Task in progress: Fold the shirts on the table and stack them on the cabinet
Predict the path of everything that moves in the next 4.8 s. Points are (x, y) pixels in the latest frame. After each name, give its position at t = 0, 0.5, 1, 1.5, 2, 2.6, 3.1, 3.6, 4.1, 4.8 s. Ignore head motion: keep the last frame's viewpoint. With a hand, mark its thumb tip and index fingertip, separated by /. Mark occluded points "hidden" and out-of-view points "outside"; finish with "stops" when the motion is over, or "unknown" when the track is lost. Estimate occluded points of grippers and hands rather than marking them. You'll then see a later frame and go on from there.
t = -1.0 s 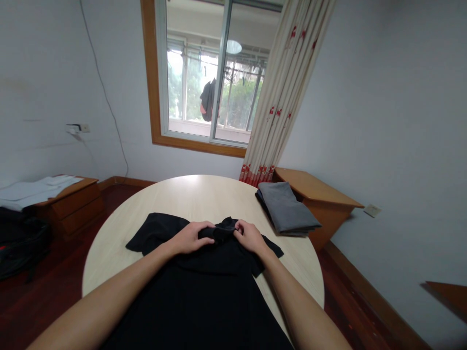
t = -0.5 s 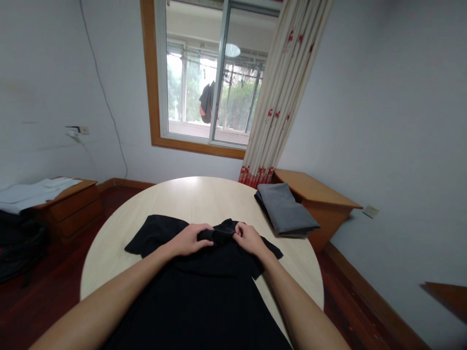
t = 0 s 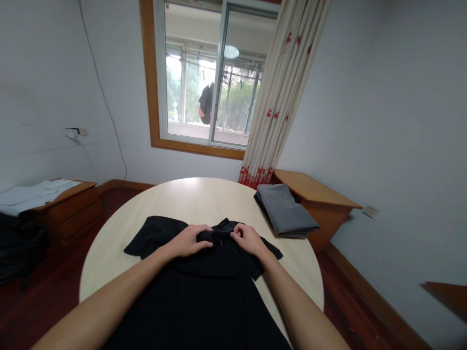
right hand: (232, 234)/(235, 237) (232, 235)/(233, 234) (232, 236)/(232, 237) (232, 237)/(231, 237) (232, 237)/(231, 237) (232, 237)/(231, 237) (232, 238)/(231, 237) (232, 238)/(231, 237) (232, 238)/(230, 237) (233, 234)/(232, 221)

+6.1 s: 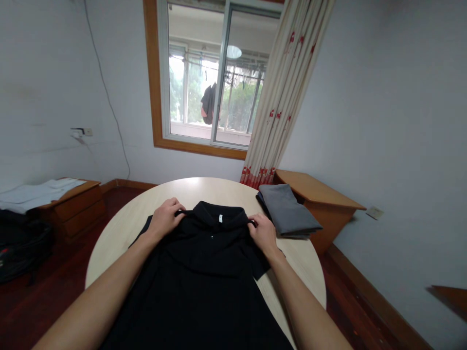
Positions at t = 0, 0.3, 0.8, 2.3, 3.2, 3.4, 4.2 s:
black polo shirt: (204, 282) (204, 279) (203, 275) (199, 254) (201, 248) (202, 248) (200, 253)
left hand: (185, 213)/(185, 214) (186, 209)/(186, 209) (186, 207)/(186, 198) (155, 207)/(152, 201) (181, 201)/(174, 195) (182, 198)/(175, 193) (186, 217)/(184, 209)
right hand: (249, 223)/(245, 222) (253, 214)/(250, 215) (251, 217)/(252, 204) (247, 210)/(252, 211) (228, 205)/(236, 200) unknown

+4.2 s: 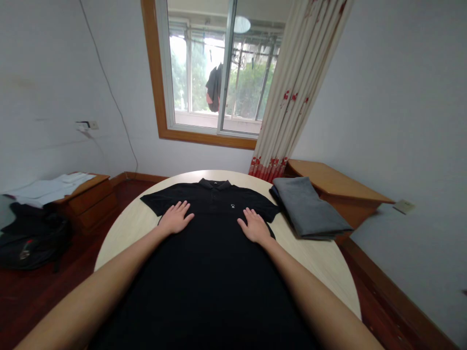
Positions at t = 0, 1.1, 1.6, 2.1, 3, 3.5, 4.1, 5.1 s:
black polo shirt: (210, 253) (211, 269) (211, 254) (211, 252) (212, 249) (208, 252) (211, 251) (216, 246)
left hand: (194, 215)/(192, 205) (158, 229)/(153, 223) (161, 200)/(153, 201) unknown
right hand: (237, 219)/(242, 210) (265, 244)/(268, 239) (250, 225)/(249, 222) (249, 229)/(248, 224) (249, 230)/(247, 224) (249, 230)/(247, 224) (249, 230)/(247, 224) (259, 197)/(266, 194)

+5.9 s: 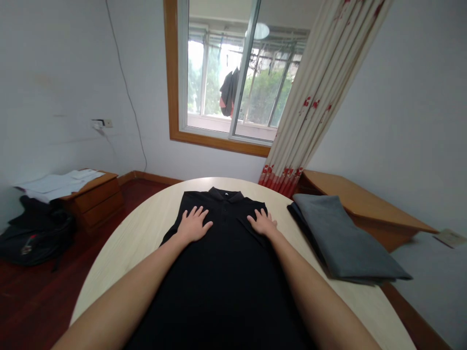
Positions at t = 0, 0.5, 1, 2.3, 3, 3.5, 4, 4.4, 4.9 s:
black polo shirt: (223, 267) (226, 264) (231, 260) (233, 299) (231, 296) (228, 292) (228, 293) (227, 289) (225, 289)
right hand: (249, 215)/(257, 210) (255, 206)/(264, 202) (256, 206)/(262, 203) (265, 286)/(264, 264) (289, 279)/(297, 264) (282, 263)/(286, 250) (284, 247)/(287, 239) stops

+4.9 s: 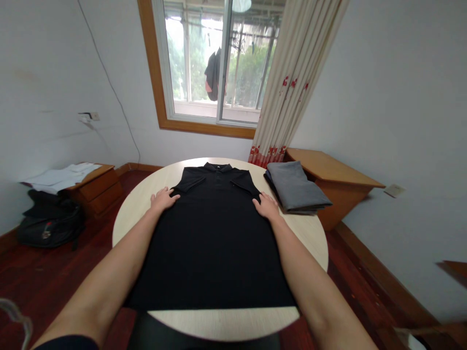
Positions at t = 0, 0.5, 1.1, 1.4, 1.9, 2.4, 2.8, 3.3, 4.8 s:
black polo shirt: (215, 231) (213, 232) (212, 234) (214, 230) (213, 221) (214, 222) (216, 227) stops
left hand: (178, 195)/(173, 190) (174, 191)/(175, 187) (187, 182)/(188, 179) (194, 186)/(188, 177) (195, 174)/(197, 174) (199, 172)/(198, 172) (192, 188)/(189, 186) (198, 177)/(194, 180) (188, 197)/(185, 189)

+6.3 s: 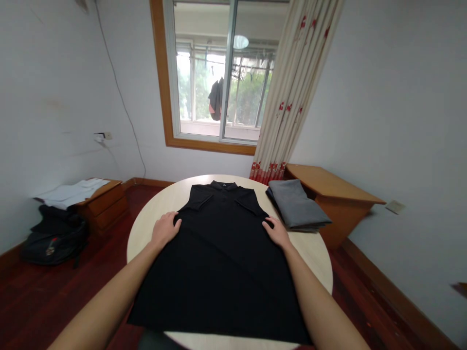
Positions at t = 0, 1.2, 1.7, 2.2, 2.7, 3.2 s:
black polo shirt: (221, 253) (224, 252) (224, 252) (234, 252) (233, 250) (232, 244)
left hand: (180, 218)/(179, 213) (162, 264)/(151, 270) (174, 249)/(173, 246) (218, 275)/(218, 255) (202, 204)/(198, 214) (201, 191)/(195, 195)
right hand: (263, 222)/(264, 219) (263, 223)/(263, 221) (263, 224)/(263, 221) (263, 224)/(263, 222) (257, 221)/(257, 218) (210, 226)/(207, 220)

